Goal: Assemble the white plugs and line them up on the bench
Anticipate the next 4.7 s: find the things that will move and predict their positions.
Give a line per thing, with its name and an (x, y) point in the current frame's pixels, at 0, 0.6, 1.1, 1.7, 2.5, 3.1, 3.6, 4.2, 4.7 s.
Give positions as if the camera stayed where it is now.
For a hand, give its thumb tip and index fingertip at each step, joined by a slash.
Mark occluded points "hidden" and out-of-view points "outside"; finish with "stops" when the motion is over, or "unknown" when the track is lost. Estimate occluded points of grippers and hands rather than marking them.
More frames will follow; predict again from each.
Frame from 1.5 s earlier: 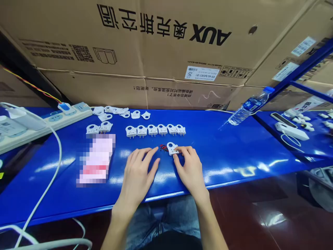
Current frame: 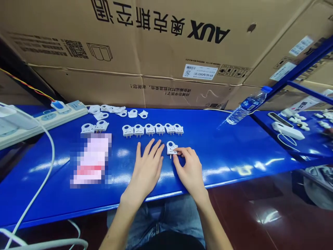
white plug with ring top: (172, 148) (166, 152) (165, 152) (163, 154) (164, 153) (161, 158) (160, 158) (162, 155) (162, 155)
left hand: (162, 157)/(167, 145) (155, 157)/(159, 153) (153, 156)/(155, 155) (153, 155)/(155, 155) (158, 159)/(162, 158) (157, 159)/(161, 158) (158, 157)/(161, 156) (156, 156)/(159, 156) (154, 154)/(155, 155)
right hand: (176, 154)/(173, 152) (171, 158)/(168, 155) (170, 158)/(168, 155) (169, 160)/(166, 157) (170, 160)/(166, 156) (165, 164)/(162, 161) (165, 164)/(162, 161) (167, 162)/(164, 158) (168, 161)/(165, 158)

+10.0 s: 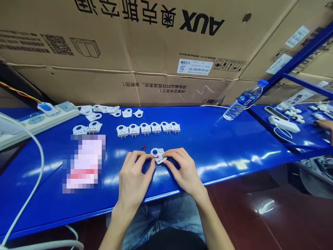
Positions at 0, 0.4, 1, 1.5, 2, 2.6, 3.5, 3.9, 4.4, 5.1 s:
white plug with ring top: (158, 156) (158, 156) (158, 155) (159, 155) (160, 154) (183, 132) (183, 127) (185, 128) stops
left hand: (153, 158)/(153, 157) (152, 158)/(153, 158) (153, 159)/(155, 156) (154, 159)/(158, 155) (154, 160)/(159, 154) (153, 160)/(155, 156) (152, 160)/(154, 156) (152, 160)/(154, 156) (153, 159)/(154, 155) (143, 158)/(146, 154)
right hand: (165, 160)/(162, 158) (165, 160)/(161, 158) (165, 160)/(162, 158) (166, 160)/(162, 158) (166, 159)/(164, 157) (189, 136)/(187, 134) (185, 129)/(184, 126) (187, 131)/(185, 128) (188, 131)/(184, 127) (179, 137)/(178, 131)

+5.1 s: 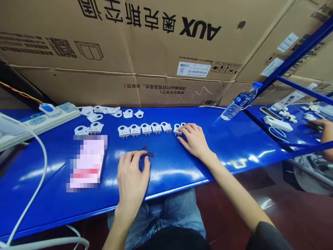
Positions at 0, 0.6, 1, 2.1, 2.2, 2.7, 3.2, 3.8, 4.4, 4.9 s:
white plug with ring top: (178, 129) (166, 148) (165, 150) (166, 155) (166, 154) (166, 155) (167, 156) (166, 155) (167, 154) (167, 152)
small red component: hidden (151, 155) (152, 155) (165, 158) (165, 158) (166, 158) (166, 158) (164, 157) (164, 155) (165, 153)
left hand: (145, 157)/(147, 153) (150, 158)/(151, 154) (150, 157)/(152, 155) (160, 162)/(164, 157) (160, 162)/(165, 158) (162, 163)/(165, 160) (163, 161)/(165, 161) (161, 159)/(162, 160) (161, 160)/(161, 160) (161, 160)/(164, 152)
right hand: (179, 136)/(178, 131) (171, 159)/(166, 150) (170, 160)/(165, 152) (172, 160)/(167, 157) (172, 159)/(168, 157) (173, 159)/(168, 157) (173, 160)/(169, 159) (171, 161)/(169, 160) (171, 160)/(169, 157) (171, 158)/(169, 156)

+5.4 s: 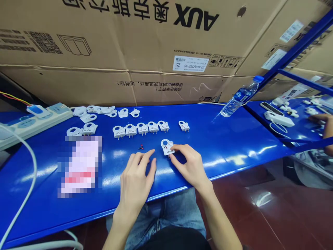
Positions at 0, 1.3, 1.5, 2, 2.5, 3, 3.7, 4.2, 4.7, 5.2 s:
white plug with ring top: (168, 147) (172, 127) stops
white plug with ring top: (163, 126) (162, 126) (162, 132) (160, 151) (158, 156) stops
small red component: hidden hidden hidden (148, 156) (152, 157) (155, 158) stops
left hand: (153, 159)/(155, 150) (143, 160)/(147, 151) (142, 159)/(147, 154) (144, 159)/(151, 154) (152, 161)/(155, 160) (152, 162)/(156, 159) (152, 161)/(156, 158) (151, 162)/(152, 165) (154, 163)/(158, 162) (152, 161)/(154, 159)
right hand: (172, 154)/(169, 150) (166, 135)/(162, 129) (167, 140)/(162, 136) (166, 161)/(161, 152) (159, 168)/(160, 154) (160, 169)/(161, 162) (162, 165)/(160, 159) (163, 163)/(162, 158) stops

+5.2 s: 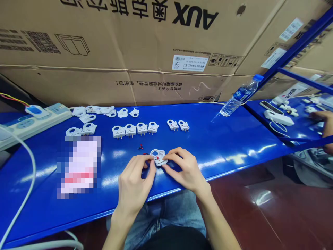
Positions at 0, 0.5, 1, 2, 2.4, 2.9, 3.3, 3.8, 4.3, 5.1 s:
white plug with ring top: (159, 157) (159, 156) (164, 148) (161, 126) stops
white plug with ring top: (153, 127) (153, 127) (153, 127) (153, 127) (151, 129) (155, 150) (156, 152) (156, 153) stops
left hand: (152, 161)/(154, 159) (154, 161)/(154, 162) (152, 160)/(152, 161) (151, 162)/(152, 163) (143, 159)/(143, 156) (144, 160)/(145, 153) (147, 159)/(147, 157) (148, 159)/(150, 156) (147, 158)/(147, 158) (140, 157)/(144, 156)
right hand: (164, 163)/(163, 160) (164, 162)/(163, 159) (168, 155)/(167, 152) (164, 128)/(165, 125) (155, 137)/(152, 133) (161, 156)/(156, 153) (163, 158)/(158, 154) (163, 159)/(158, 156) stops

